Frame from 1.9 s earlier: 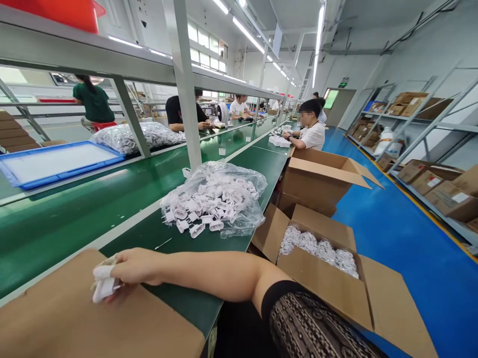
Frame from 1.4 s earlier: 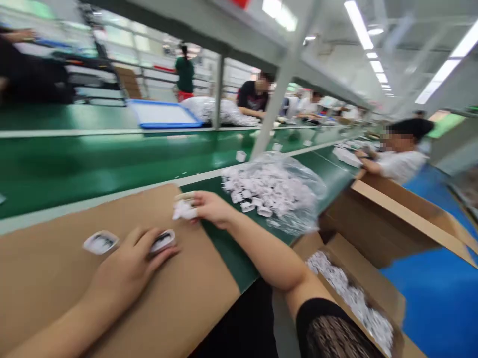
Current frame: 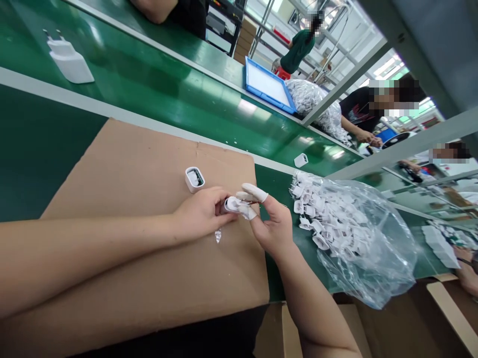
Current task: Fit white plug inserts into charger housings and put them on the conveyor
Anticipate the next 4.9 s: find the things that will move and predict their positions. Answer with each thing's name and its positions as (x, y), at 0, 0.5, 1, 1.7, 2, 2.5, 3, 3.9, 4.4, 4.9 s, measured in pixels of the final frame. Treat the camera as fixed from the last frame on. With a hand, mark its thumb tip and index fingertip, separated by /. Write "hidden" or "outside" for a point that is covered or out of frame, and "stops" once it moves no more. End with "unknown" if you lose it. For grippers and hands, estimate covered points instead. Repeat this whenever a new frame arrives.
white charger housing: (226, 206) (224, 207) (224, 207) (231, 208) (231, 207) (236, 136) (28, 48) stops
white plug insert: (236, 205) (233, 205) (233, 206) (240, 210) (242, 209) (231, 124) (8, 22) stops
white charger housing: (301, 160) (301, 160) (301, 160) (301, 160) (301, 160) (301, 160) (301, 160) (258, 210) (242, 217) (236, 216)
white plug insert: hidden hidden hidden hidden hidden hidden (317, 189) (311, 191) (255, 216) (247, 213)
left hand: (237, 215)/(233, 210) (239, 214)/(228, 213) (238, 214)/(229, 214) (234, 214)/(231, 207) (232, 213)/(224, 209) (246, 148)/(227, 141) unknown
right hand: (246, 208)/(240, 190) (248, 207)/(235, 196) (246, 208)/(230, 199) (249, 213)/(238, 207) (245, 216)/(236, 205) (308, 196)/(306, 185) (304, 186)/(303, 174) (289, 185)/(290, 177) (250, 209)/(250, 205) (254, 209)/(249, 204)

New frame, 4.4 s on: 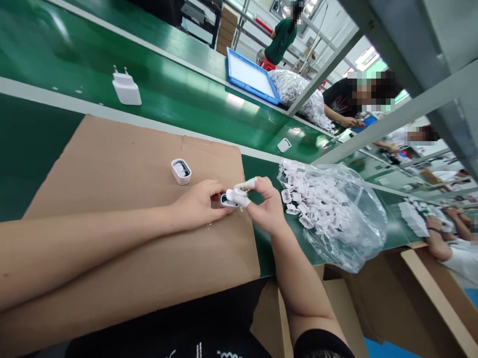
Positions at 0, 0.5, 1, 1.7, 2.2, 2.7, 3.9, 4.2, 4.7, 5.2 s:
white charger housing: (181, 171) (181, 171) (181, 171) (181, 171) (181, 171) (181, 171) (206, 201) stops
white charger housing: (227, 200) (226, 202) (224, 203) (231, 200) (193, 114) (167, 102) outside stops
white plug insert: (238, 197) (245, 200) (238, 203) (232, 193) (196, 110) (165, 95) outside stops
thin metal pick: (269, 191) (269, 191) (269, 191) (269, 191) (269, 191) (267, 189) (221, 205) (221, 205) (217, 205) (221, 201)
left hand: (235, 209)/(231, 204) (234, 208)/(227, 206) (233, 210)/(229, 205) (235, 206)/(224, 202) (196, 119)/(188, 115) (184, 108)/(180, 89) (207, 199)/(214, 193) stops
right hand: (237, 195)/(237, 192) (241, 195)/(236, 190) (243, 204)/(235, 202) (257, 186)/(255, 172) (289, 195)/(282, 185) (276, 189)/(269, 184) (224, 206)/(225, 201) (226, 207)/(225, 200) (219, 206)/(220, 200) (223, 201)/(226, 194)

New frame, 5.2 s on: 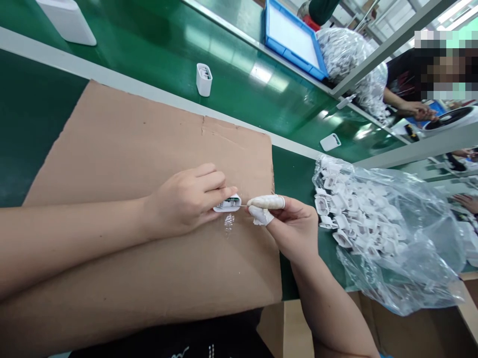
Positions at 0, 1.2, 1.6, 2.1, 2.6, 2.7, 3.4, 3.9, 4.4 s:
white charger housing: (228, 203) (226, 187) (224, 178) stops
white charger housing: (204, 79) (204, 79) (204, 79) (103, 37) (200, 101) (244, 212) (236, 206) (235, 211) (227, 214)
white plug insert: hidden hidden hidden hidden (353, 194) (342, 188) (288, 195) (254, 216) (236, 223)
thin metal pick: (245, 206) (262, 195) (267, 191) (267, 191) (267, 191) (267, 191) hidden hidden hidden
left hand: (230, 205)/(235, 197) (234, 196)/(234, 182) (206, 115)/(208, 106) (129, 46)/(114, 24) (200, 124)/(204, 91) (230, 217)/(240, 189) (245, 215)/(237, 194) (247, 224)/(237, 210) (244, 223)/(234, 213)
right hand: (250, 211)/(254, 202) (270, 198)/(272, 194) (319, 189)/(324, 181) (314, 189)/(313, 183) (331, 187)/(326, 171) (326, 180)/(320, 166) (278, 188)/(270, 182) (255, 208)/(253, 200) (253, 210)/(243, 214)

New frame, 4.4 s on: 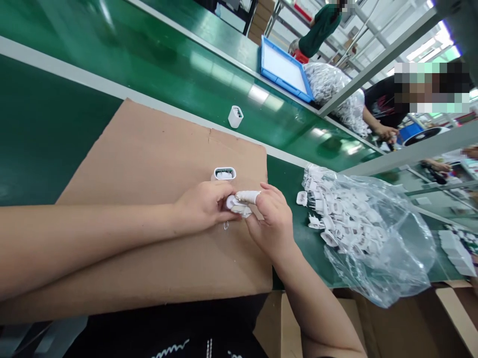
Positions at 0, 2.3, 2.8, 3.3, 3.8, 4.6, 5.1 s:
white charger housing: (229, 203) hidden (126, 52) (126, 52) (126, 52) hidden hidden
white plug insert: (236, 204) hidden (78, 4) (78, 4) (78, 4) hidden hidden
white charger housing: (235, 116) hidden (259, 211) (245, 206) (271, 219) (196, 113) (191, 117)
white plug insert: hidden (367, 220) hidden (281, 213) hidden (191, 100) (189, 107)
white plug insert: hidden hidden hidden hidden hidden (306, 218) (288, 181)
right hand: (249, 204)/(240, 206) (292, 190)/(291, 184) (264, 200)/(263, 188) (262, 209)/(248, 209) (259, 213)/(258, 194) (301, 212)/(301, 207) (283, 179)/(278, 174)

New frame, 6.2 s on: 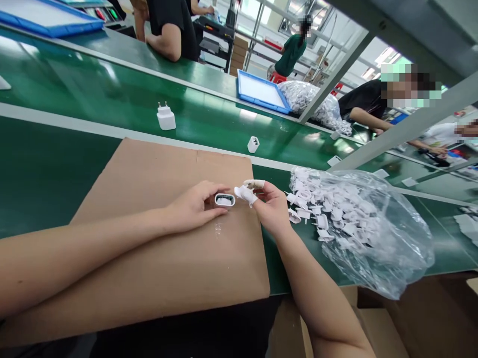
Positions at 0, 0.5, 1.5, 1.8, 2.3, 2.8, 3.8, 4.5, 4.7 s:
white charger housing: (224, 200) (216, 198) (222, 202) (199, 130) (164, 123) (108, 112) stops
white plug insert: (245, 193) (208, 188) (224, 197) (196, 120) (156, 113) (100, 102) stops
white charger housing: (253, 144) (253, 144) (253, 144) (253, 144) (253, 144) (225, 179) (227, 203) (216, 205) (213, 205)
white plug insert: hidden hidden hidden (292, 200) (283, 181) (279, 188) (229, 181) (207, 195) (206, 197)
left hand: (228, 211)/(232, 191) (227, 208)/(226, 203) (228, 205)/(222, 204) (202, 134)/(195, 134) (197, 128)/(203, 104) (229, 186)/(227, 177) (233, 216)/(235, 208) (234, 215)/(231, 212) (234, 216)/(230, 214)
right hand: (239, 192)/(244, 184) (230, 198)/(224, 192) (233, 197)/(229, 180) (293, 199)/(290, 192) (281, 184)/(276, 172) (261, 186)/(259, 181) (247, 194)/(247, 193) (239, 205)/(229, 202) (240, 206)/(230, 207)

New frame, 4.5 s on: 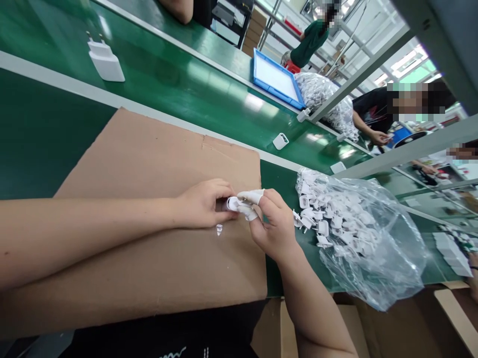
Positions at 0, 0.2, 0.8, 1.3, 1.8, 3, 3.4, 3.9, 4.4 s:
white charger housing: (228, 205) (224, 205) (240, 207) (240, 218) (227, 129) (191, 99) stops
white plug insert: (237, 204) (232, 204) (256, 211) (255, 228) (224, 122) (191, 87) stops
white charger housing: (280, 141) (280, 141) (280, 141) (280, 141) (280, 141) (254, 211) (249, 211) (242, 202) (229, 208)
white plug insert: hidden hidden (297, 219) (297, 219) (297, 216) (264, 192) (251, 194) (242, 204) (234, 209)
left hand: (240, 214)/(236, 210) (240, 215)/(234, 212) (240, 214)/(227, 205) (241, 215)/(232, 202) (226, 141)/(218, 135) (238, 214)/(234, 200) (237, 214)/(238, 207) (240, 220)/(234, 209) (239, 218)/(233, 213)
right hand: (248, 205)/(238, 200) (248, 205)/(237, 205) (248, 209)/(241, 209) (242, 207)/(237, 200) (309, 226)/(297, 216) (264, 203)/(264, 185) (255, 200)/(255, 190) (253, 207)/(245, 197) (251, 209)/(236, 211)

